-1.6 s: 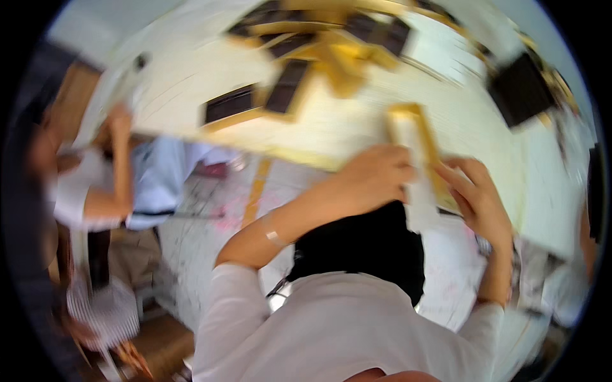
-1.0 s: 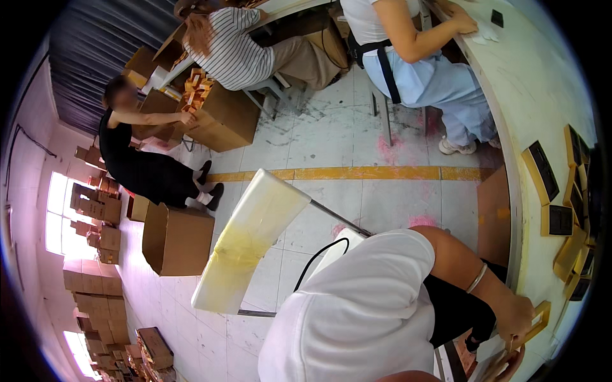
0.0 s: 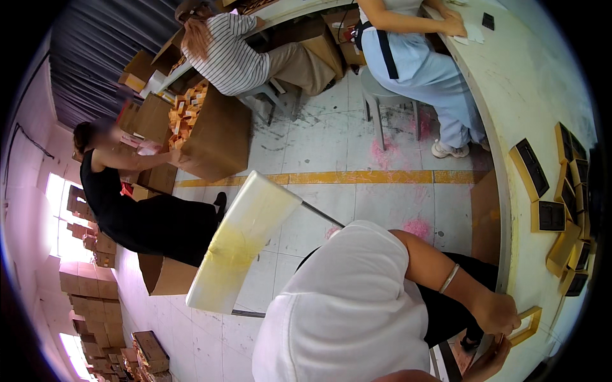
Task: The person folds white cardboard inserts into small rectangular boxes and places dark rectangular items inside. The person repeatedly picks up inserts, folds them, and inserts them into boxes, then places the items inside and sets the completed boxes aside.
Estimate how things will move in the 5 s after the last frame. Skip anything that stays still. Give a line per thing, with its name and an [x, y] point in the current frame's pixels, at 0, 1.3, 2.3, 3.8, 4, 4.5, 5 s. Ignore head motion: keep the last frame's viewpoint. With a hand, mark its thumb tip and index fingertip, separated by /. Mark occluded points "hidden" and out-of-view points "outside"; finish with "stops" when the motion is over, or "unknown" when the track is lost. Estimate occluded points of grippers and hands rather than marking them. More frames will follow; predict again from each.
gold cardboard box: [518, 329] [508, 342] [502, 339] [576, 277] hidden hidden hidden
dark plastic tray: hidden hidden [505, 340] [579, 277] hidden hidden hidden
left hand: [494, 338]/[496, 331] [502, 320]/[530, 322] [499, 313]/[525, 320] [552, 288]/[565, 288] [566, 266]/[574, 262] unknown

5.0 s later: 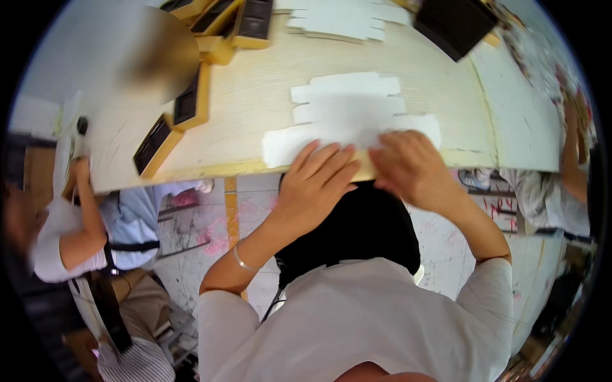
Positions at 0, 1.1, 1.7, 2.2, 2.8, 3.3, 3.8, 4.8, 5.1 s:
gold and white cardboard box: [350, 124] [356, 150] [359, 145] [368, 131] [370, 135] [376, 125] [369, 124] [368, 132] [365, 123]
left hand: [350, 187]/[360, 167] [334, 127]/[346, 104] [338, 128]/[361, 101] [340, 144]/[350, 134] [367, 180]/[353, 170] [363, 168]/[357, 142] [362, 173]/[361, 164] [356, 180]/[348, 150] [369, 164]/[365, 158]
right hand: [387, 175]/[381, 154] [383, 193]/[393, 174] [353, 166]/[355, 162] [359, 192]/[372, 180] [383, 197]/[374, 179] [375, 175]/[379, 168] [379, 181]/[374, 170] [395, 173]/[392, 161] [382, 170]/[381, 156]

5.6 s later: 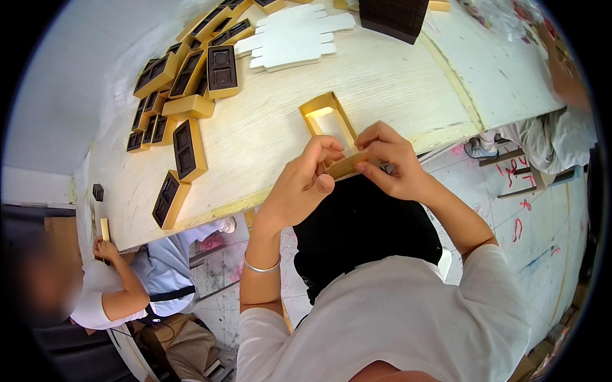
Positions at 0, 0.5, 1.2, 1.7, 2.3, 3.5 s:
gold and white cardboard box: [333, 132] [326, 130] [322, 132] [334, 128] [345, 147] [347, 156]
dark plastic tray: hidden hidden hidden hidden [380, 134] [347, 149]
left hand: [350, 179]/[336, 150] [340, 157]/[328, 138] [362, 184]/[341, 157] [315, 153]/[313, 103] [346, 170]/[323, 119] [348, 171]/[344, 126]
right hand: [360, 171]/[358, 157] [357, 165]/[348, 147] [350, 67]/[342, 54] outside [370, 109]/[387, 110] [383, 184]/[356, 145]

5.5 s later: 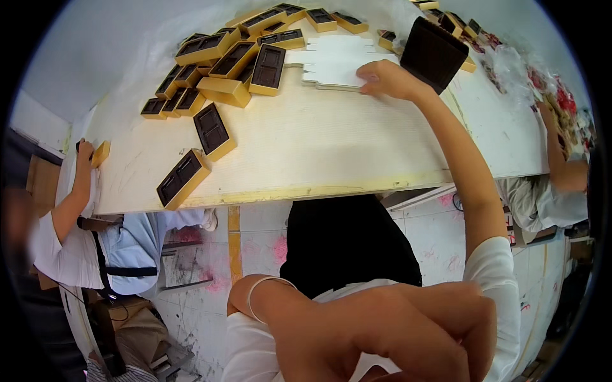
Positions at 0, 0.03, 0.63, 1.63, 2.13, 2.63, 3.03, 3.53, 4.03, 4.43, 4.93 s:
gold and white cardboard box: [339, 60] [341, 62] [359, 156] [352, 155] [346, 188] [348, 186] [334, 175] [358, 166] [360, 158] [359, 150] [352, 148]
left hand: outside outside [349, 215]/[340, 191] [344, 170]/[337, 164] [328, 169]/[336, 140] [335, 167]/[339, 153] [322, 164]/[334, 140] [344, 203]/[358, 173] [372, 197]/[370, 180] [374, 192]/[367, 186] [373, 186]/[365, 186]
right hand: [362, 92]/[359, 78] [363, 91]/[360, 77] [400, 195]/[394, 186] [369, 172]/[364, 166] [398, 210]/[386, 194] [362, 217]/[359, 207] [347, 176]/[345, 172] [371, 195]/[376, 183] [373, 191]/[381, 183] [402, 194]/[383, 171] [400, 195]/[377, 170]

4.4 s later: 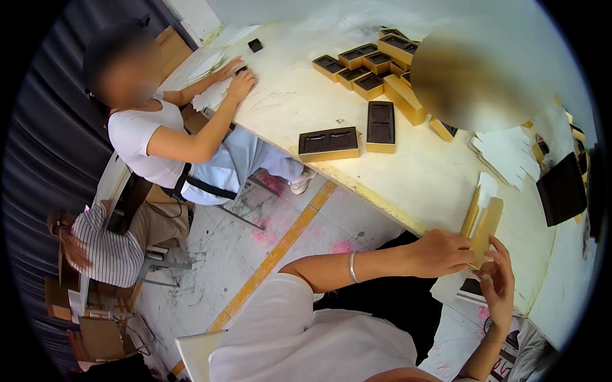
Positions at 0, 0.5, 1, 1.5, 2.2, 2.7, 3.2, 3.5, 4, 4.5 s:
gold and white cardboard box: [476, 229] [473, 223] [474, 220] [477, 223] [478, 220] [476, 225] [467, 233] [468, 224] [460, 226] [458, 221]
left hand: [463, 270]/[462, 261] [465, 265]/[461, 260] [464, 262]/[468, 250] [462, 256]/[466, 238] [459, 259]/[459, 248] [451, 245]/[462, 229] [442, 269]/[450, 247] [457, 263]/[458, 252] [446, 258]/[451, 246] [438, 256]/[437, 244]
right hand: [477, 286]/[480, 259] [474, 284]/[477, 254] [468, 264]/[481, 243] [470, 259]/[485, 241] [461, 263]/[466, 255] [485, 259]/[489, 244] [474, 275]/[476, 258] [465, 267]/[470, 261] [445, 274]/[454, 261] [439, 265]/[445, 255]

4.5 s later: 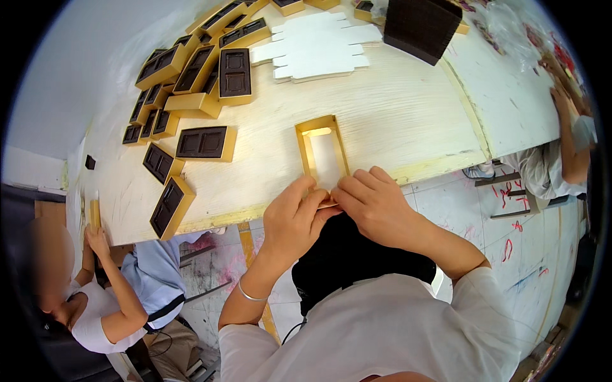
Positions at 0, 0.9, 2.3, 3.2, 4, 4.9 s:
gold and white cardboard box: [324, 158] [351, 159] [357, 165] [360, 186] hidden hidden
dark plastic tray: hidden hidden [356, 157] [359, 179] hidden hidden
gold and white cardboard box blank: hidden hidden hidden hidden [319, 44] [346, 156]
left hand: [335, 204]/[323, 196] [345, 199]/[334, 151] [339, 192]/[336, 138] [319, 189]/[311, 133] [304, 175]/[296, 154] [343, 199]/[338, 191]
right hand: [346, 208]/[340, 198] [368, 109]/[358, 83] [405, 169]/[374, 143] [408, 199]/[389, 174] [332, 79]/[339, 69] [380, 203]/[378, 190]

